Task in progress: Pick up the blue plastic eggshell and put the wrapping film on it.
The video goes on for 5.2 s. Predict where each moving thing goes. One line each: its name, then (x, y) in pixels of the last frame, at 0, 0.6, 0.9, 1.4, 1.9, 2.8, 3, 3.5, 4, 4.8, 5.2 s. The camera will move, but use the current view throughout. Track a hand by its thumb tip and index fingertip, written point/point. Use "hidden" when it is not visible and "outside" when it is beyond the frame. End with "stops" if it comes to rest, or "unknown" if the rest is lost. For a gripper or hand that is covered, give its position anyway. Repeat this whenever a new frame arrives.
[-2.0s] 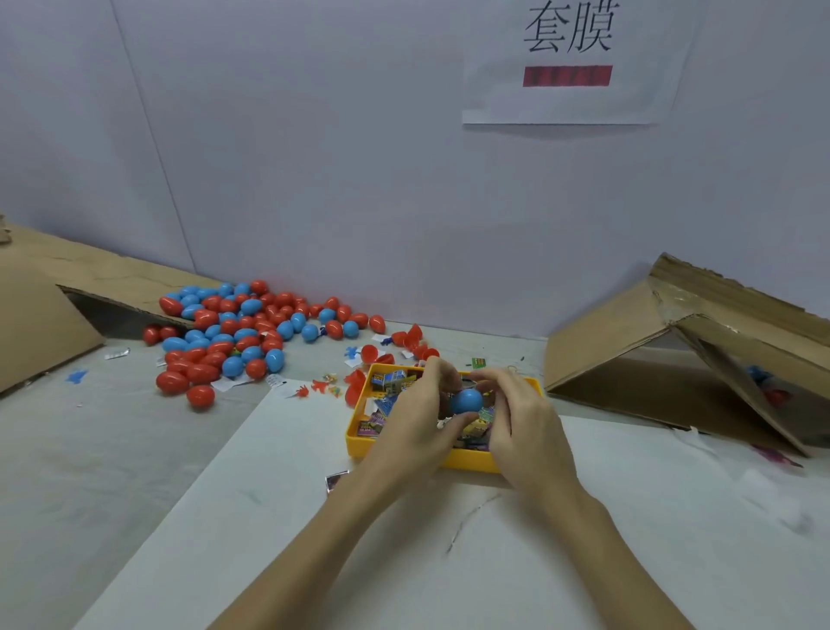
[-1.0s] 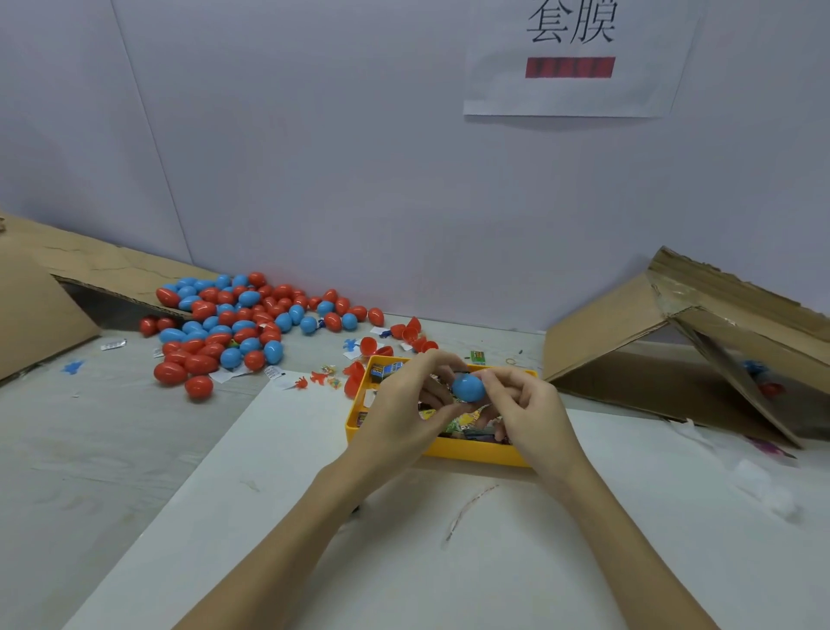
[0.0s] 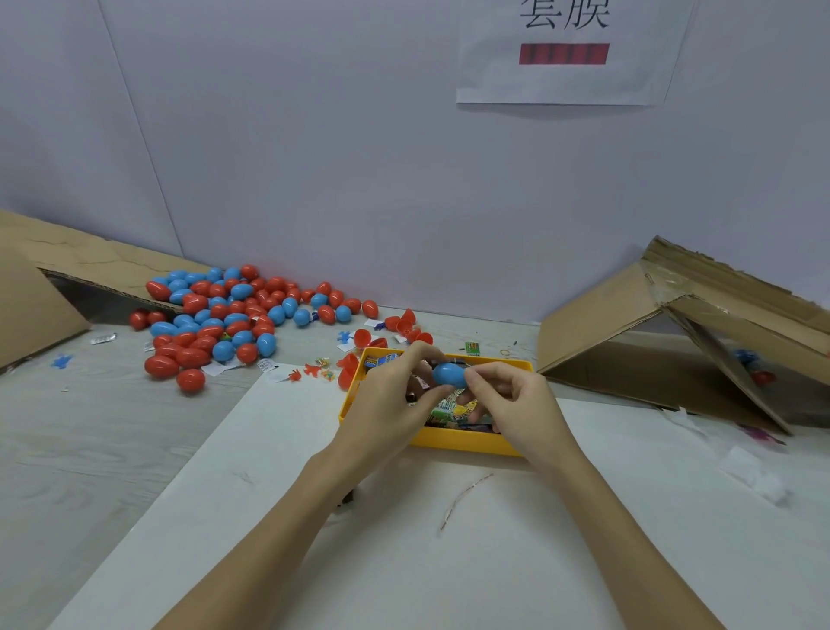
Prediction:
blue plastic egg: (449, 375) (414, 360) (420, 362) (416, 368) (411, 374) (449, 372) (445, 376) (445, 373) (443, 365) (451, 347) (450, 358)
green wrapping film: hidden (447, 406) (458, 391) (444, 390) (452, 385) (472, 369) (464, 372) (460, 364) (461, 363) (457, 364) (450, 372)
left hand: (453, 387)/(444, 357) (426, 369)/(412, 344) (410, 363)/(433, 350) (448, 387)/(443, 378) (443, 374)/(441, 374) (451, 382)/(443, 357) (447, 385)/(445, 357) (442, 383)/(443, 345) (442, 378)/(437, 321) (444, 354)/(456, 321) (438, 352)/(454, 343)
right hand: (471, 373)/(463, 371) (438, 403)/(456, 392) (452, 389)/(459, 381) (445, 394)/(442, 389) (465, 376)/(459, 372) (481, 358)/(470, 375) (477, 364)/(468, 369) (468, 373)/(467, 355) (462, 375)/(464, 353) (461, 351)/(438, 352) (450, 356)/(425, 365)

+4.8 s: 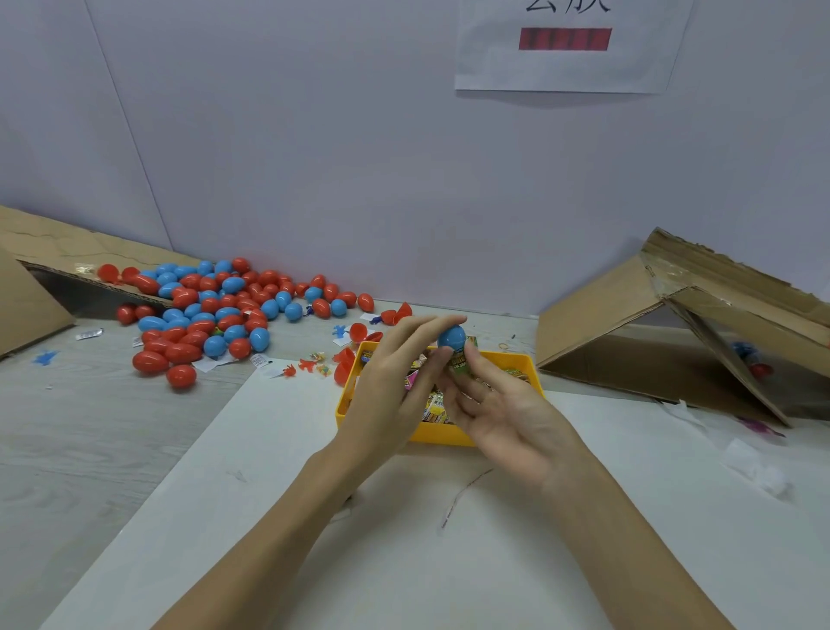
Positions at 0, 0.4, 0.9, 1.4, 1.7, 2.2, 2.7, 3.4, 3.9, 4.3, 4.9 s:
blue plastic egg: (451, 340) (450, 352) (451, 354) (452, 355) (457, 365) (460, 368) (457, 374) (447, 366) (460, 361) (635, 236) hidden
green wrapping film: (458, 359) (450, 366) (451, 368) (460, 367) (463, 368) (469, 369) (463, 374) (455, 365) (466, 360) (634, 238) hidden
left hand: (444, 348)/(456, 314) (438, 346)/(454, 336) (439, 346)/(455, 340) (455, 359)/(456, 337) (455, 378)/(462, 345) (460, 392)/(460, 353) (457, 397)/(459, 367) (469, 378)/(451, 347) (451, 373)/(453, 343) (435, 350)/(442, 352) (419, 364)/(418, 365)
right hand: (462, 345)/(437, 346) (450, 350)/(424, 359) (452, 350)/(426, 364) (469, 349)/(440, 356) (445, 361)/(448, 352) (442, 366)/(459, 354) (431, 375)/(457, 359) (466, 355)/(460, 349) (463, 363)/(468, 355) (630, 254)/(602, 241) (484, 354)/(463, 361)

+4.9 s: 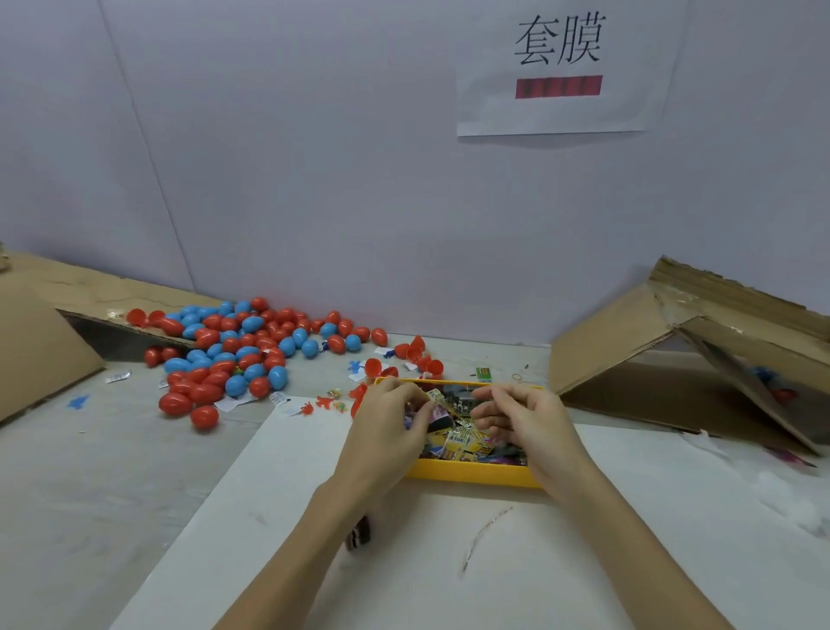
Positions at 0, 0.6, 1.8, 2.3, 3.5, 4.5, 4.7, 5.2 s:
blue plastic egg: (353, 343) hidden (466, 397) (468, 396) (448, 385) (450, 393) (450, 394) (453, 402)
yellow wrapping film: hidden hidden hidden hidden (456, 415) (473, 398) stops
left hand: (433, 400)/(431, 401) (365, 334)/(358, 339) (469, 404)/(468, 371) (471, 410)/(466, 382) (450, 385)/(445, 368) (443, 386)/(449, 371) (443, 386)/(450, 372) (456, 405)/(462, 377)
right hand: (496, 388)/(476, 396) (491, 387)/(472, 396) (481, 384)/(466, 400) (485, 378)/(469, 403) (463, 417)/(465, 415) (485, 389)/(467, 398) (485, 387)/(468, 394) (479, 393)/(465, 396)

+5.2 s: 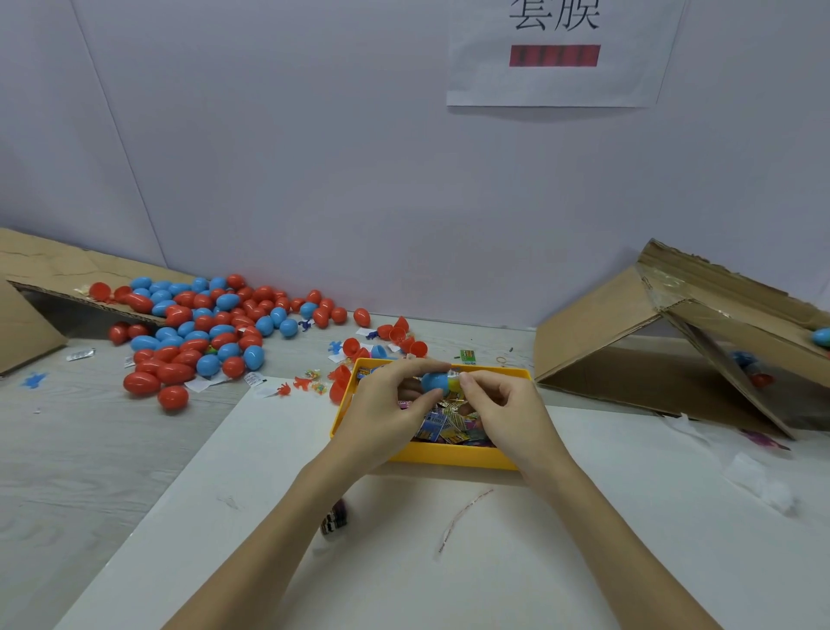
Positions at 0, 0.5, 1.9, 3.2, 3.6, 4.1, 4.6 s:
blue plastic egg: (436, 383) (438, 375) (440, 382) (450, 358) (455, 370) (460, 373) (448, 373)
left hand: (440, 387)/(446, 358) (442, 382)/(439, 358) (443, 379)/(443, 358) (445, 365)/(461, 337) (439, 364)/(457, 342) (461, 380)/(466, 346) (459, 381)/(453, 352)
right hand: (464, 374)/(449, 378) (458, 377)/(459, 365) (455, 377)/(456, 360) (464, 353)/(436, 360) (460, 356)/(431, 373) (473, 352)/(441, 368) (478, 365)/(451, 381)

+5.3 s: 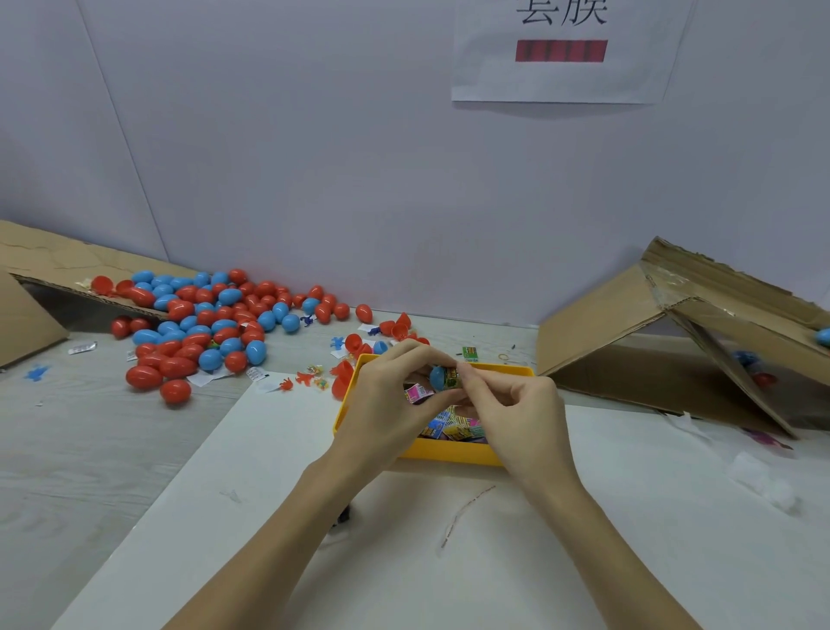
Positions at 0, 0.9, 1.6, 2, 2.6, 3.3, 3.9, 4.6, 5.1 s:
blue plastic egg: (442, 378) (466, 375) (455, 370) (460, 378) (459, 381) outside hidden hidden hidden
yellow wrapping film: (450, 378) (470, 375) (459, 373) (467, 378) (459, 379) hidden hidden hidden hidden
blue plastic egg: (255, 352) (255, 352) (255, 352) (255, 352) (255, 352) (255, 352) (255, 352) (395, 347) (440, 381)
left hand: (460, 389)/(456, 361) (458, 381)/(454, 355) (449, 373)/(449, 355) (451, 388)/(458, 363) (447, 394)/(450, 367) (445, 383)/(450, 378) (318, 331)/(308, 314) (403, 350)/(388, 329) (453, 396)/(449, 354)
right hand: (463, 371)/(458, 362) (492, 348)/(468, 380) (478, 366)/(463, 359) (484, 365)/(463, 378) (464, 379)/(462, 373) (535, 337)/(512, 333) (488, 374)/(469, 383) (486, 374)/(467, 382) (453, 380)/(447, 374)

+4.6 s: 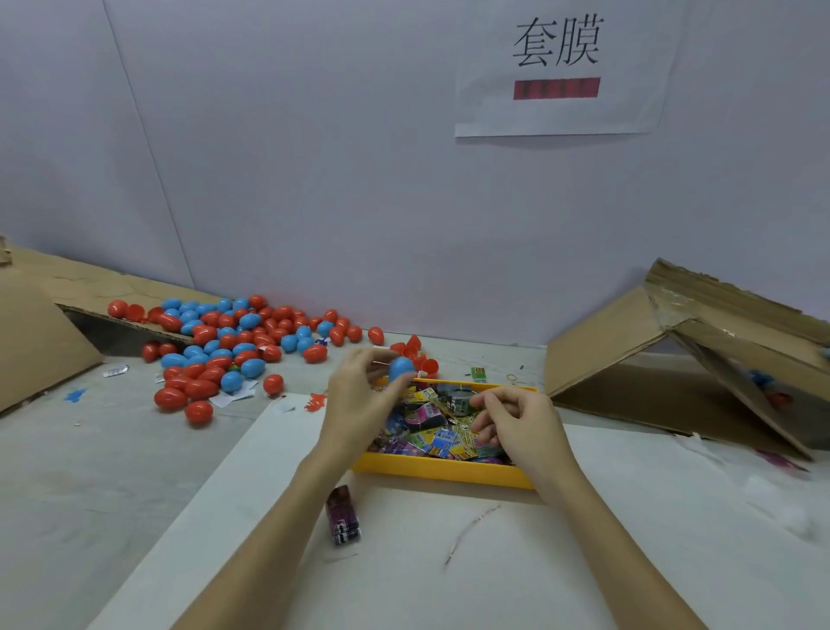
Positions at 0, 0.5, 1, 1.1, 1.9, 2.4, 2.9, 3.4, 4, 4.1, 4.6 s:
blue plastic egg: (402, 370) (443, 403) (418, 393) (414, 395) (417, 405) (406, 401) (414, 406) (423, 394) (440, 403) stops
blue wrapping film: hidden hidden hidden (445, 433) (453, 416) (444, 406) (452, 406) (470, 400) (465, 402) (465, 402) (461, 408)
left hand: (411, 372)/(396, 352) (458, 417)/(454, 376) (439, 399)/(440, 379) (434, 395)/(434, 384) (452, 415)/(450, 401) (435, 394)/(434, 390) (442, 397)/(442, 394) (444, 399)/(441, 364) (443, 405)/(450, 373) (443, 406)/(450, 374) (444, 407)/(443, 384)
right hand: (491, 395)/(473, 403) (458, 401)/(453, 395) (436, 420)/(453, 417) (434, 430)/(453, 421) (453, 421)/(439, 409) (458, 409)/(456, 403) (461, 406)/(457, 400) (478, 390)/(471, 396) (476, 392)/(467, 404) stops

